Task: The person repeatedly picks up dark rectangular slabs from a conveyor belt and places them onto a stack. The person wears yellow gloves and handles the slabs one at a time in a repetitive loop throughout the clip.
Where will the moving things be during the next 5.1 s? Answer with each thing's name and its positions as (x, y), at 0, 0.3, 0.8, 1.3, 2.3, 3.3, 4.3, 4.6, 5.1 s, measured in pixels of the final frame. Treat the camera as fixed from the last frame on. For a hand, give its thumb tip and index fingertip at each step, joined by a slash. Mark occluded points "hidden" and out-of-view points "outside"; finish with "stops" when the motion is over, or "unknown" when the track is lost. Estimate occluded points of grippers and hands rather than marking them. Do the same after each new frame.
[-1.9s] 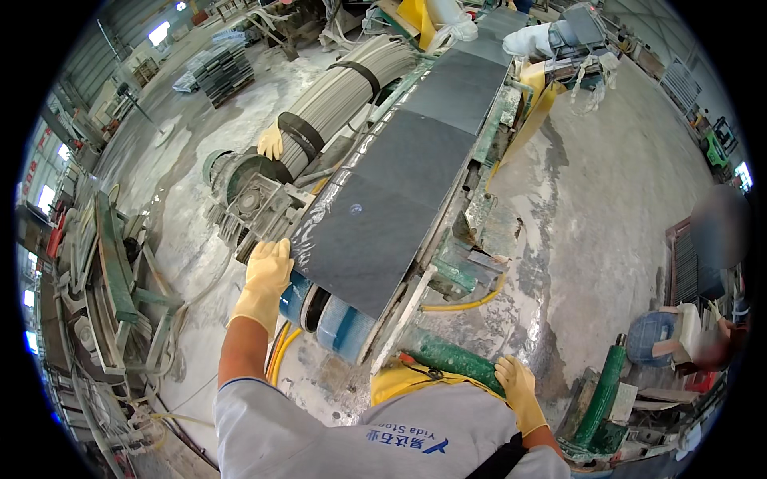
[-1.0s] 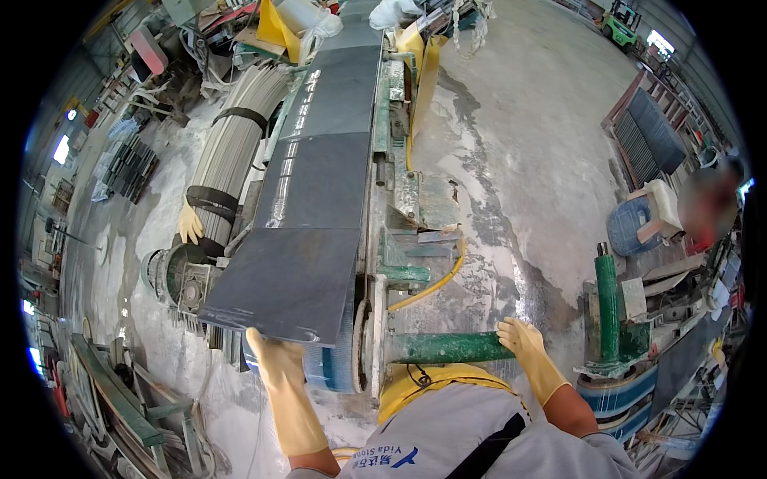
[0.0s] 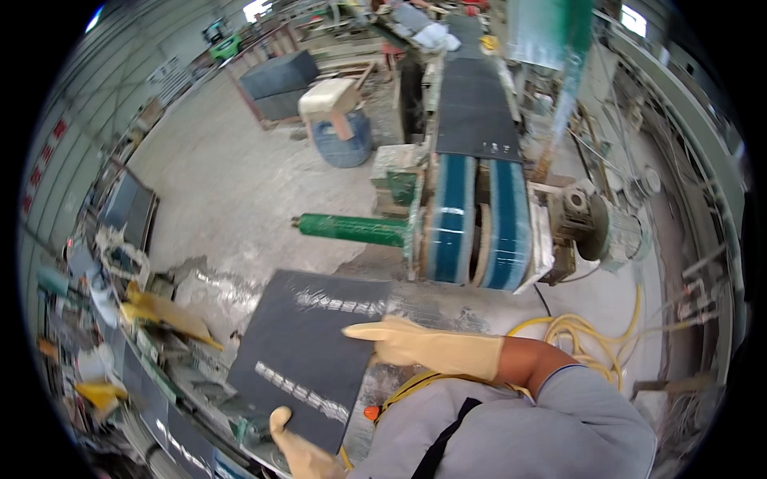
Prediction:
dark gray stone slab: (312, 350) (452, 234) (485, 171) (477, 156) (416, 175) stops
left hand: (283, 409)/(297, 380) (362, 285)/(376, 277) (432, 203)/(432, 200) (436, 194)/(436, 193) (316, 332)/(311, 331) (233, 465)/(219, 467) (196, 420)/(185, 421) (221, 445)/(206, 445) (248, 477)/(234, 475)
right hand: (364, 342)/(344, 332) (471, 282)/(464, 286) (501, 239)/(496, 237) (501, 228)/(498, 228) (446, 262)/(433, 282) (323, 346)/(328, 362) (274, 365)/(285, 374) (269, 367)/(280, 376) (305, 348)/(310, 360)

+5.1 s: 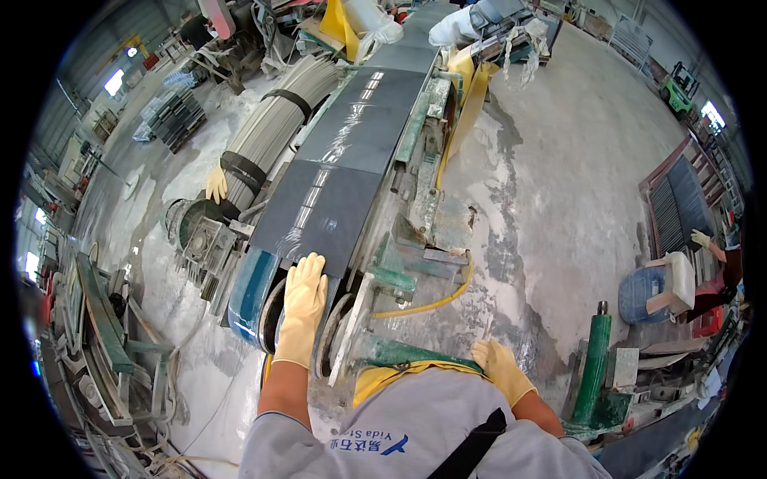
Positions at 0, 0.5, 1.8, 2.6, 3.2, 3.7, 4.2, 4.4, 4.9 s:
left hand: (323, 278)/(319, 258) (307, 258)/(292, 243) (302, 268)/(288, 254) unknown

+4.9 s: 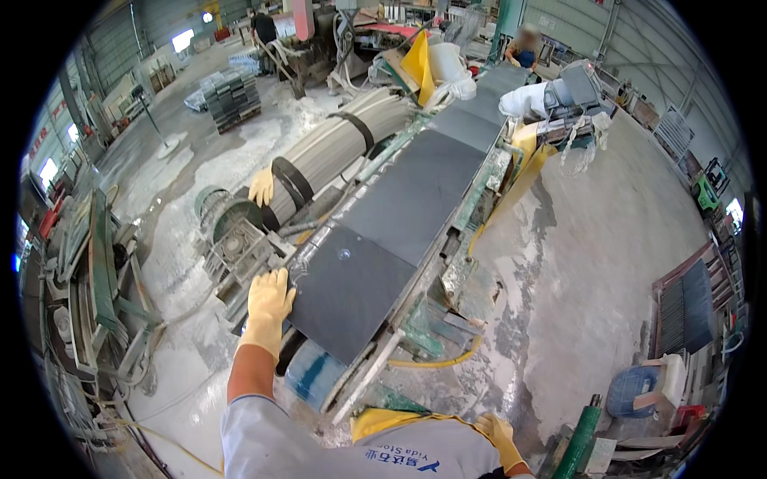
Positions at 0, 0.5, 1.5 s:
left hand: (293, 291)/(282, 273) (273, 327)/(272, 320) (280, 297)/(291, 286)
right hand: (495, 414)/(483, 415) (491, 408)/(474, 410) (477, 420)/(475, 422)

